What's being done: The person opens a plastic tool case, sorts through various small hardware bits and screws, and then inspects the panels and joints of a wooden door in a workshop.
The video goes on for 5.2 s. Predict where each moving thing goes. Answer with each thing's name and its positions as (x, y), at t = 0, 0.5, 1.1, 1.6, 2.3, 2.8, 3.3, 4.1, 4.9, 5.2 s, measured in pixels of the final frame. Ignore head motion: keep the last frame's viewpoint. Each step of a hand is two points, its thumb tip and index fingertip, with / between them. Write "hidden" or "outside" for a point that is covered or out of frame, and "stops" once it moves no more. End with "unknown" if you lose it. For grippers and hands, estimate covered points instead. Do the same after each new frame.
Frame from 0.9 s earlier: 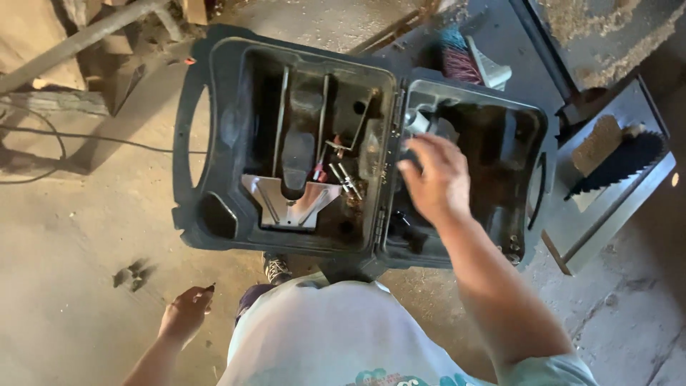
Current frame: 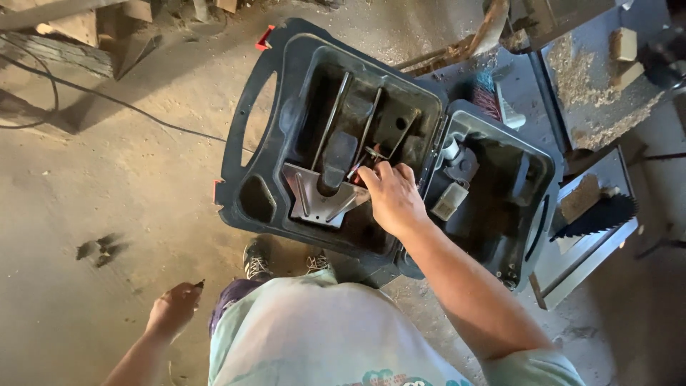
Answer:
small dark router bit: (199, 284) (199, 289) (204, 285) (192, 302) (195, 293) (197, 293) (195, 296) (195, 294) (203, 291) (211, 285)
bunch of silver-shanked bits: (372, 172) (444, 186) hidden hidden hidden hidden hidden hidden hidden hidden
red router bit: (355, 177) (355, 177) (354, 177) (353, 177) (362, 169) (370, 162) hidden hidden hidden hidden
metal guide bracket with screw: (400, 138) (400, 138) (400, 138) (400, 138) (400, 138) (400, 138) (400, 138) (383, 156) (465, 164) (476, 201)
left hand: (195, 288)/(202, 299) (196, 292)/(202, 307) (202, 287)/(206, 295) (189, 307)/(196, 316) (192, 296)/(200, 308) (194, 295)/(203, 305) (191, 300)/(199, 308) (191, 298)/(198, 311) (201, 292)/(205, 306) (209, 293)/(213, 295)
right hand: (381, 193)/(359, 172) (443, 198)/(439, 174) (356, 176)/(350, 165) (358, 182)/(348, 170) (355, 179)/(353, 175) (368, 164)/(366, 159) (377, 137)/(376, 151) (368, 159)/(376, 152) (466, 171)/(469, 157) (480, 201)/(479, 200)

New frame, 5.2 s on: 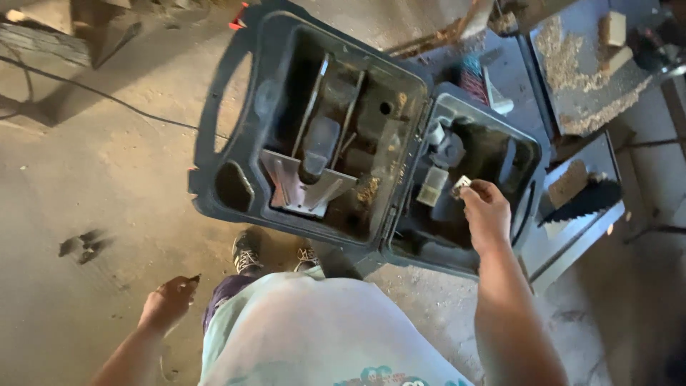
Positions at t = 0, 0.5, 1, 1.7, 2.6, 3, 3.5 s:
small dark router bit: (195, 279) (194, 286) (187, 299) (178, 313) (186, 273) (214, 265) (225, 338)
thin steel bit: (348, 142) (348, 142) (348, 142) hidden (453, 192) (446, 200) hidden
left hand: (193, 287)/(198, 288) (192, 288)/(197, 295) (185, 304)/(190, 319) (175, 316)/(184, 328) (183, 276)/(187, 284) (210, 273)/(213, 280) (225, 344)/(227, 347)
right hand: (465, 187)/(464, 186) (453, 192)/(460, 185) (364, 144)/(354, 133) (351, 145)/(346, 136) (462, 196)/(464, 193) (429, 240)/(426, 245) (362, 274)/(352, 273)

